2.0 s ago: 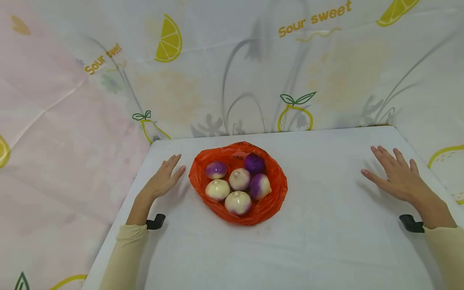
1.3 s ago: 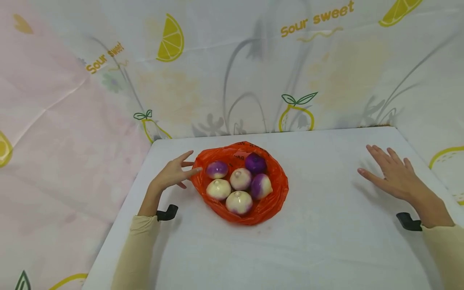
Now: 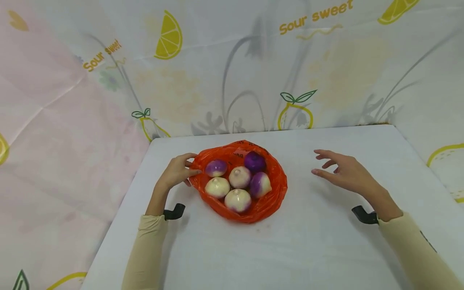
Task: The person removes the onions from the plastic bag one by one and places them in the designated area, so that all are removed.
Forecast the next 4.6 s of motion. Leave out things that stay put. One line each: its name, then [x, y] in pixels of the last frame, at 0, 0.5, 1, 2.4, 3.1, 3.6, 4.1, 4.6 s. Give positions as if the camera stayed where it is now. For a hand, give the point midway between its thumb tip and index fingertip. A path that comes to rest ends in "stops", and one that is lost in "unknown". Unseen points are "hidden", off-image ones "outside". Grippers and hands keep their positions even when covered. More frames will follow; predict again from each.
purple and white onion: [260, 185] [260, 185] [260, 185] [266, 179] [303, 163] [318, 161] [323, 160] [325, 160]
right hand: [312, 163] [283, 170] [268, 176] [263, 176] [304, 161] [319, 159] [324, 158] [327, 157]

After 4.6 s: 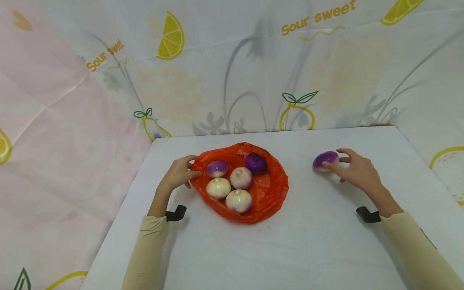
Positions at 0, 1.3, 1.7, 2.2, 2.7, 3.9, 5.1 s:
purple and white onion: [326, 161] [334, 169] stops
cream white onion: [239, 201] [239, 201] [239, 201] [239, 201] [239, 201] [238, 201] [252, 196]
right hand: [329, 158] [312, 159] [289, 169] [268, 181] [252, 191] [238, 199] [250, 197]

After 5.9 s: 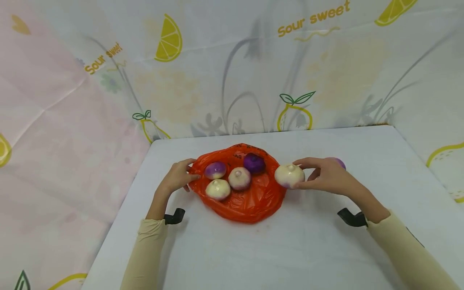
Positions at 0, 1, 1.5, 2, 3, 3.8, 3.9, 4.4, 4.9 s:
cream white onion: [289, 176] [357, 155] [361, 165] [356, 168] [355, 175] stops
right hand: [291, 177] [361, 155] [364, 164] [356, 168] [348, 163] [292, 164] [286, 165] [260, 171] [249, 176]

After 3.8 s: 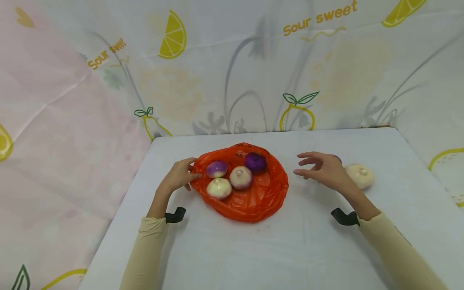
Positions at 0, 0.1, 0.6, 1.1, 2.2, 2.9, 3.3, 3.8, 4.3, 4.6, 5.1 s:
pale pinkish onion: [241, 177] [241, 177] [241, 177] [241, 177] [240, 178] [250, 176] [267, 173] [294, 169] [331, 163] [354, 160] [381, 159]
right hand: [294, 164] [288, 165] [262, 171] [251, 175] [239, 177] [249, 175] [267, 171] [297, 167] [338, 163] [363, 159] [388, 159]

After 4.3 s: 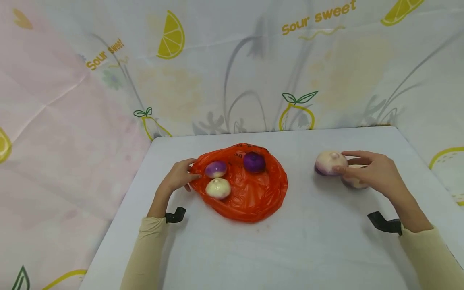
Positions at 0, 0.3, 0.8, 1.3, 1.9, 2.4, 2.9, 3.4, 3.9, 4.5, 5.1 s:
pale pinkish onion: [331, 163] [354, 160] [380, 159] [385, 166] [381, 169] [385, 171] stops
right hand: [337, 163] [363, 159] [388, 159] [392, 165] [386, 169] [394, 167] [382, 161] [353, 159] [325, 164] [293, 167] [257, 173]

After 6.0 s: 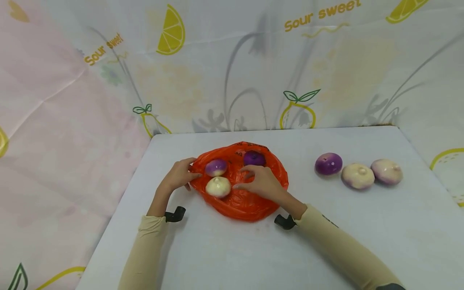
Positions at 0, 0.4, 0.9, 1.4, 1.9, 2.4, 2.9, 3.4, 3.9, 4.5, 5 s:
cream white onion: [218, 187] [218, 187] [218, 187] [218, 188] [222, 187] [242, 183] [266, 179] [290, 178] [309, 181] [323, 188] [328, 189]
right hand: [233, 180] [223, 184] [218, 185] [215, 187] [220, 185] [240, 182] [266, 177] [292, 177] [313, 180] [327, 185] [332, 186]

